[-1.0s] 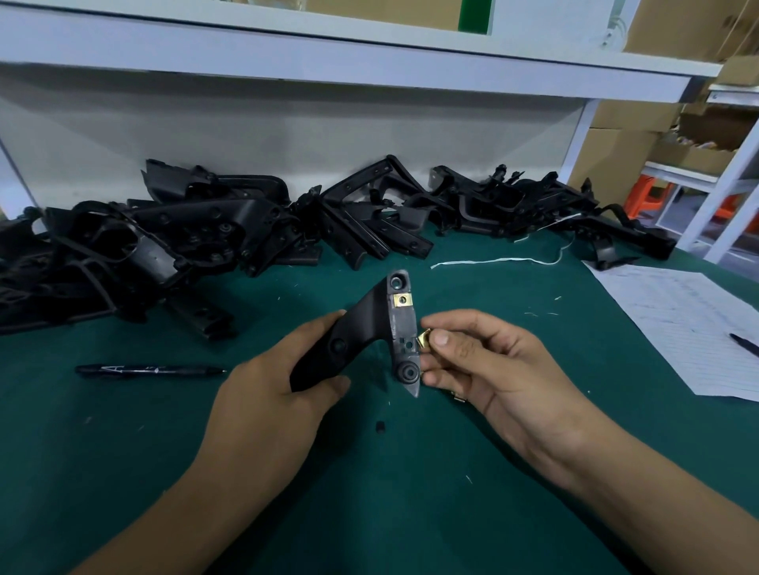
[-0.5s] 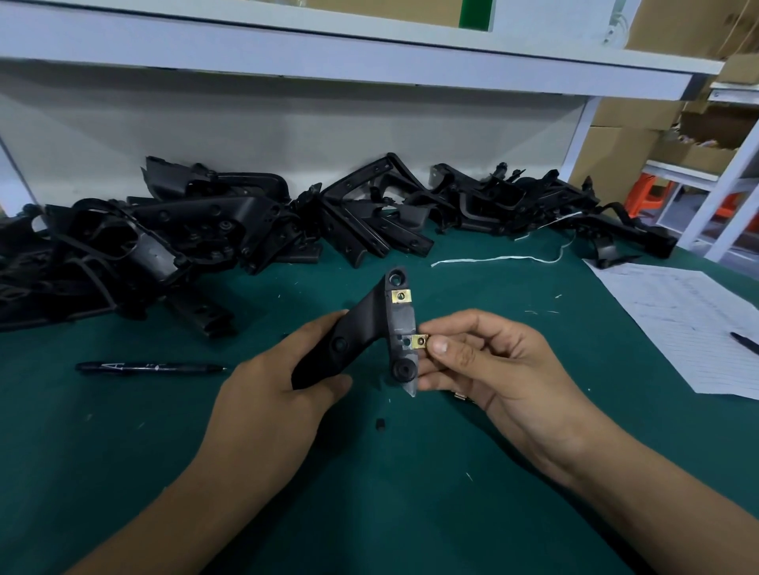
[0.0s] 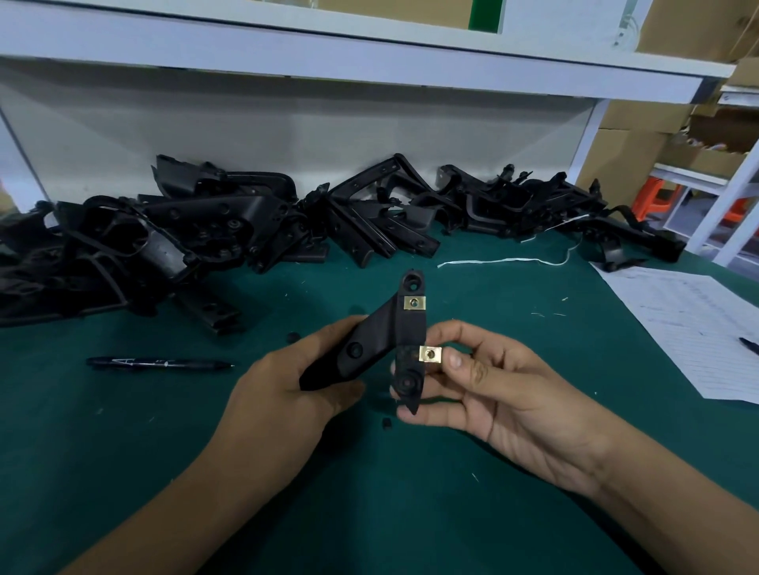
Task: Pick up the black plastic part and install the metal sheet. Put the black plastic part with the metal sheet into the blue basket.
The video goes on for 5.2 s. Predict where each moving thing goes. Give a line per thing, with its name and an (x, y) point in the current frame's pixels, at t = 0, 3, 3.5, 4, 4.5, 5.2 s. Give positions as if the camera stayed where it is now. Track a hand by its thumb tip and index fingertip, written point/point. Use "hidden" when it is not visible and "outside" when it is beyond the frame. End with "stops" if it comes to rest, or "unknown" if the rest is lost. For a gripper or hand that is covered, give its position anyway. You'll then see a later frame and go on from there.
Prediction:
black plastic bracket: hidden hidden hidden hidden (408, 380) (381, 374)
black plastic bracket: hidden hidden hidden hidden (486, 519) (405, 516)
brass metal clip: hidden hidden hidden hidden (414, 302) (383, 342)

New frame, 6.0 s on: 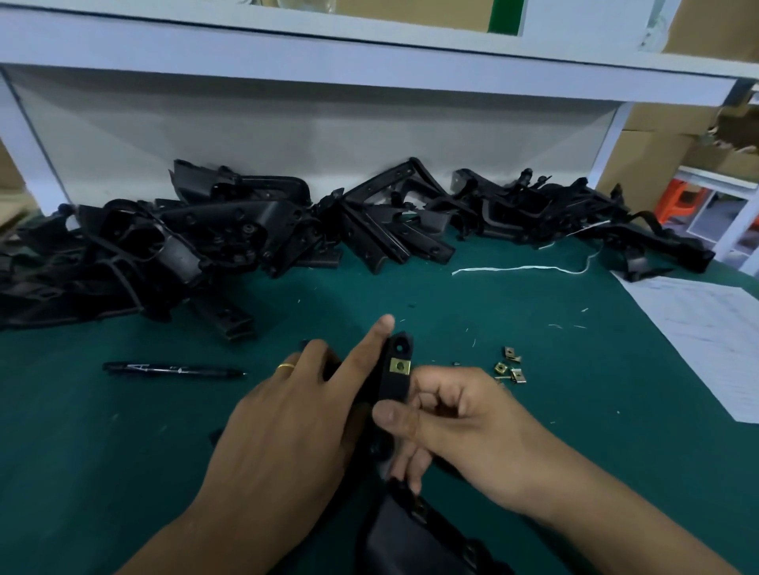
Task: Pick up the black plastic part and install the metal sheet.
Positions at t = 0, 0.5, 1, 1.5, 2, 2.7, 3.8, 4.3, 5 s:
black plastic bracket: (382, 391) (339, 403) (373, 419) (356, 398) (367, 406) (240, 332) (220, 356) stops
black plastic bracket: hidden hidden hidden hidden hidden (370, 232) (320, 308) (385, 372) (383, 380)
brass metal clip: (400, 366) (355, 358) (392, 384) hidden hidden hidden hidden hidden hidden
left hand: (369, 417)/(376, 311) (354, 426)/(363, 336) (332, 440)/(364, 316) (347, 391)/(342, 298) (344, 412)/(358, 314) (239, 382)/(256, 322) (335, 337)/(354, 297) (401, 406)/(356, 370) (399, 443)/(381, 375)
right hand: (376, 409)/(387, 427) (404, 410)/(418, 430) (390, 387)/(400, 414) (406, 418)/(424, 415) (372, 396)/(387, 407) (381, 235)/(393, 231) (407, 365)/(406, 356) (430, 402)/(437, 398) (420, 352)/(408, 345)

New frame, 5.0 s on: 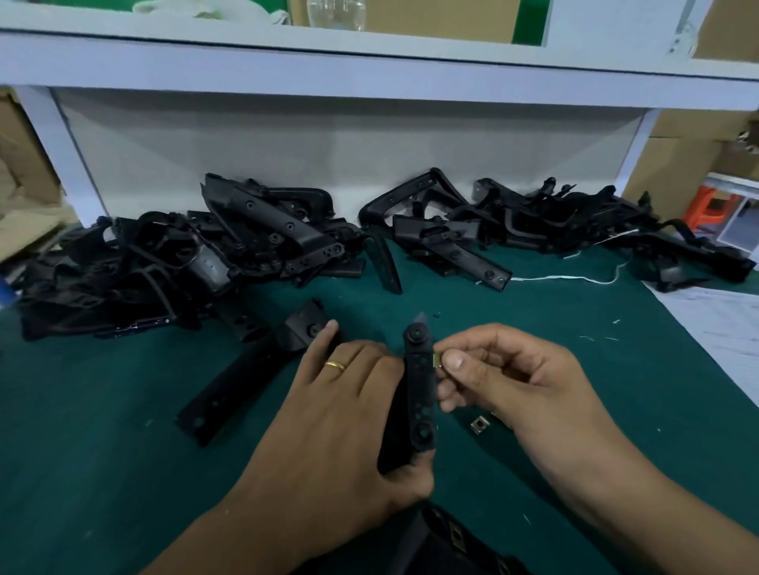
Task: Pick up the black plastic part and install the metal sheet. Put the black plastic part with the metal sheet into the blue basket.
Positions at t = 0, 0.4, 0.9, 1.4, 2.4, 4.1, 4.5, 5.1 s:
black plastic bracket: (445, 545) (445, 545) (445, 545) (445, 545) (445, 545) hidden hidden (473, 485)
black plastic bracket: (413, 391) (418, 397) (410, 389) (408, 386) (402, 372) hidden hidden hidden
brass metal clip: (438, 363) (430, 372) (418, 355) (412, 353) (408, 345) hidden hidden hidden
left hand: (430, 456)/(410, 386) (426, 461)/(410, 387) (447, 444)/(409, 382) (444, 436)/(393, 385) (427, 426)/(386, 360) unknown
right hand: (454, 362)/(440, 356) (446, 373)/(444, 364) (470, 370)/(464, 368) (475, 408)/(478, 400) (441, 392)/(438, 375) unknown

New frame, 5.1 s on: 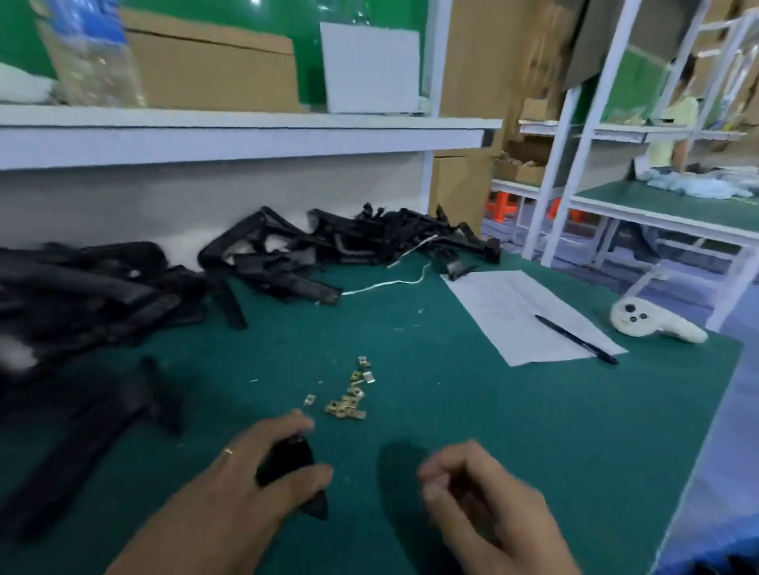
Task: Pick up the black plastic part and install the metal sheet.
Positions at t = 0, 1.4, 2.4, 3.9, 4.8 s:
black plastic bracket: (291, 468) (248, 431) (247, 435) (203, 416) (40, 497)
black plastic bracket: (296, 282) (296, 282) (296, 282) (292, 284) (232, 391)
left hand: (310, 522)/(317, 461) (236, 429)/(236, 356) (230, 447)/(234, 367) (201, 411)/(178, 356) (179, 428)/(145, 344)
right hand: (419, 494)/(420, 482) (256, 430)/(263, 440) (260, 412)/(251, 425) (314, 285)/(322, 276) (257, 415)/(241, 437)

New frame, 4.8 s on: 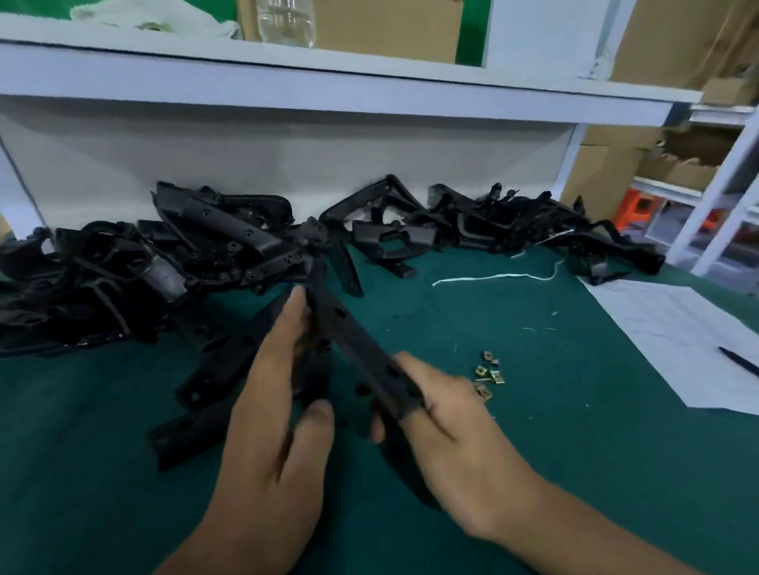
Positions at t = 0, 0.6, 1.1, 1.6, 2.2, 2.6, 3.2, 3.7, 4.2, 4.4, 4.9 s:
black plastic bracket: (374, 362) (336, 337) (376, 356) (381, 386) (378, 410) (376, 407) (378, 410) (387, 408) (368, 393) stops
brass metal clip: hidden hidden hidden (405, 369) (400, 377) (401, 374) (400, 378) (395, 379) (370, 363) stops
left hand: (332, 391)/(311, 291) (361, 383)/(344, 319) (350, 411)/(349, 345) (408, 440)/(369, 404) (396, 465)/(378, 413) (394, 461)/(374, 407) (397, 467)/(376, 407) (414, 468)/(375, 406) (402, 439)/(351, 402) (401, 437)/(351, 401) (397, 435)/(354, 395)
right hand: (397, 395)/(381, 415) (455, 378)/(445, 377) (438, 374)/(446, 375) (417, 380)/(413, 367) (406, 393)/(404, 369) (409, 388)/(405, 367) (418, 382)/(402, 369) (426, 362)/(424, 365) (436, 412)/(443, 406) (434, 382)/(441, 382) (411, 402)/(407, 383)

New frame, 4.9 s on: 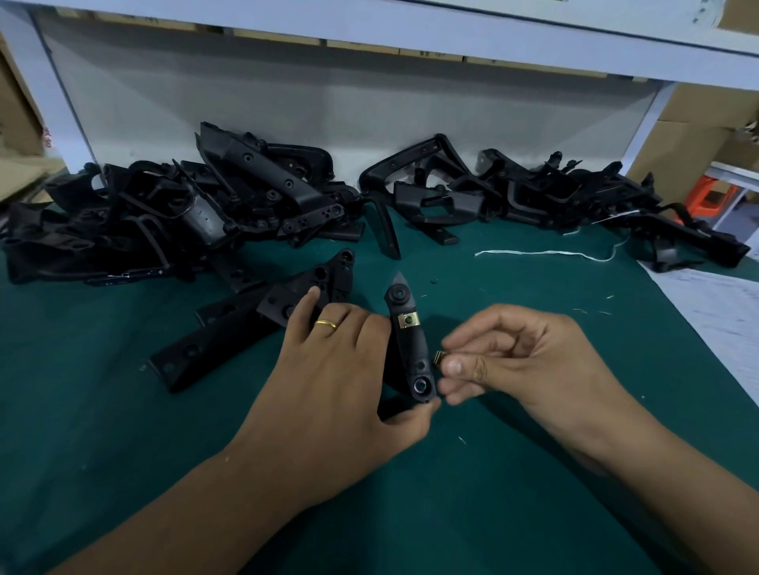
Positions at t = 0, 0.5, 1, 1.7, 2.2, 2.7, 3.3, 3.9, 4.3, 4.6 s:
black plastic bracket: (406, 347) (405, 347) (405, 347) (419, 362) (425, 358) (436, 370) (408, 340) (404, 339) (408, 342) (407, 345)
brass metal clip: (408, 320) (408, 319) (408, 319) (426, 331) (431, 327) (443, 340) (412, 310) (406, 310) (412, 314) (412, 317)
brass metal clip: (439, 357) (435, 360) (434, 362) (446, 385) (439, 381) hidden hidden (436, 354) (441, 360) (445, 370)
left hand: (431, 400)/(387, 354) (428, 399)/(385, 352) (429, 401)/(387, 354) (458, 421)/(410, 365) (460, 420)/(413, 353) (464, 440)/(424, 373) (449, 404)/(410, 332) (432, 391)/(387, 344) (437, 400)/(391, 347) (439, 400)/(393, 350)
right hand: (451, 366)/(447, 347) (448, 363)/(440, 352) (447, 363)/(441, 354) (455, 386)/(453, 370) (453, 377)/(444, 368) (445, 397)/(493, 436) (477, 332)/(448, 323) (455, 359)/(437, 348) (455, 358)/(437, 351) (464, 356)/(432, 350)

